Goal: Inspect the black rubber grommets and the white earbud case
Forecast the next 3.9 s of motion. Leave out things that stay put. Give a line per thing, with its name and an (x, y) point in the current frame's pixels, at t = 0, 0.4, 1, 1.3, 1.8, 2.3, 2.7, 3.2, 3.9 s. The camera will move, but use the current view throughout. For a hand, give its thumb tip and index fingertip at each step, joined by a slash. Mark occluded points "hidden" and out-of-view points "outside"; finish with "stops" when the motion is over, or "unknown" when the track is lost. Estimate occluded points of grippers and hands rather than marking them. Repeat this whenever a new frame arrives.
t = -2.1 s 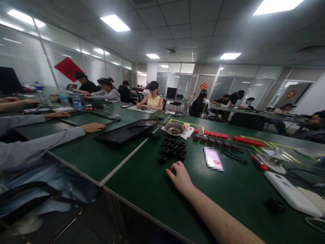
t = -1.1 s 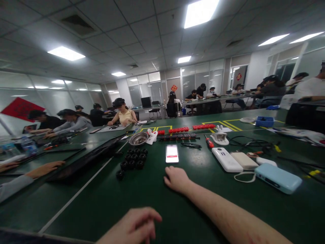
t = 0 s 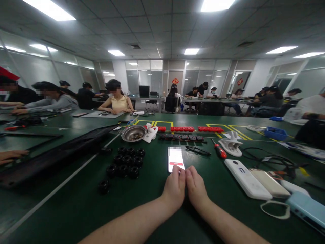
black rubber grommet: hidden (180, 175) (182, 181) (178, 175) (183, 184) (187, 184) (187, 183) (184, 180) (184, 181)
left hand: (183, 171)/(186, 175) (186, 174)/(180, 177) (179, 170)/(178, 178) (172, 164)/(176, 172) (179, 171)/(183, 180) (184, 173)/(186, 182) (185, 175)/(185, 179) (185, 175)/(185, 178) (182, 172)/(184, 180)

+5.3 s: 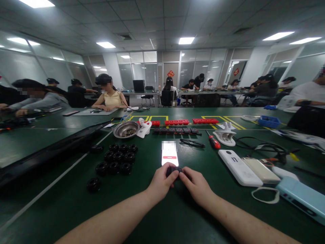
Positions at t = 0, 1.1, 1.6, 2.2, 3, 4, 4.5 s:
right hand: (179, 173)/(180, 178) (180, 174)/(180, 179) (180, 172)/(180, 178) (179, 174)/(180, 178) (180, 177)/(178, 167) (179, 175)/(177, 172) (178, 177)/(178, 172)

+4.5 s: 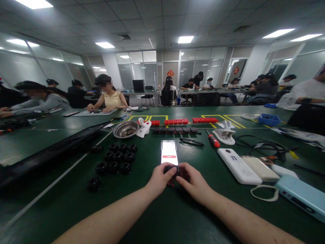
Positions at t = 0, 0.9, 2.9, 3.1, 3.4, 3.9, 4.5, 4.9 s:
black rubber grommet: (174, 174) (173, 171) (198, 175) stops
white earbud case: (284, 171) (284, 171) (280, 170) (280, 169) (279, 156) (206, 183) (194, 194) (195, 190)
left hand: (177, 168)/(177, 169) (176, 166)/(176, 168) (198, 216)/(192, 182) unknown
right hand: (177, 176)/(177, 171) (179, 174)/(178, 171) (285, 142)/(284, 142) (280, 146)/(279, 147) (273, 153)/(281, 152) (210, 170)/(194, 173) (194, 194)/(194, 188) (205, 190)/(197, 173)

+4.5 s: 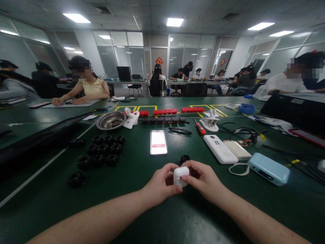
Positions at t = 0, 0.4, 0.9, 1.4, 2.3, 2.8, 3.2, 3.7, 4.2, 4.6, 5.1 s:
white earbud: hidden hidden hidden hidden hidden hidden hidden (195, 159) (190, 164) (191, 163) (186, 169)
left hand: (182, 181)/(181, 173) (179, 174)/(183, 176) (184, 182)/(181, 172) (185, 187)/(183, 177) (182, 179)/(180, 171) (183, 179)/(180, 171) (183, 179)/(181, 172) (184, 180)/(183, 173) (184, 183)/(183, 176) stops
right hand: (181, 176)/(181, 172) (191, 172)/(184, 157) (188, 174)/(185, 168) (189, 164)/(187, 172) unknown

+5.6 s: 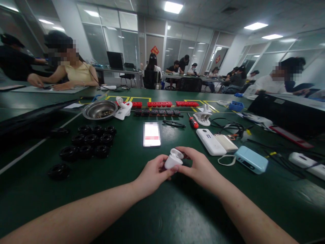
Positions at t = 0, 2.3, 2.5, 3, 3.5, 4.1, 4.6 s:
white earbud case: (174, 160) (174, 161) (175, 164) (248, 114) (228, 121) (225, 123) (231, 123)
short orange charging cable: (231, 136) (230, 128) (227, 127) (228, 128) (225, 129) (225, 130) (230, 132)
left hand: (177, 170)/(175, 164) (175, 166)/(175, 163) (178, 170)/(176, 166) (239, 118)/(238, 120) (222, 121)/(224, 124) (220, 122)/(222, 124) (226, 122)/(225, 124)
right hand: (176, 163)/(176, 148) (232, 124)/(232, 126) (230, 124)/(229, 127) (229, 124)/(225, 126) (223, 127)/(220, 128) (223, 127)/(221, 129) (236, 126)/(233, 127)

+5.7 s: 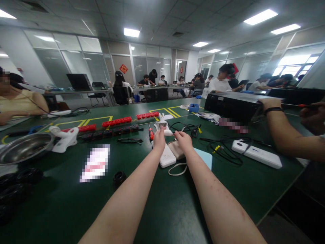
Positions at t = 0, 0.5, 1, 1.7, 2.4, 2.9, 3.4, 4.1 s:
black rubber grommet: (119, 179) (119, 179) (119, 179) (119, 179) (119, 179) (110, 182) (60, 201) (62, 212)
right hand: (176, 131)/(175, 135) (176, 134)/(175, 136) (170, 140)/(176, 140) (178, 136)/(180, 139) (176, 129)/(174, 129) (95, 189)/(97, 187) (49, 204)/(48, 189) (41, 210)/(45, 189)

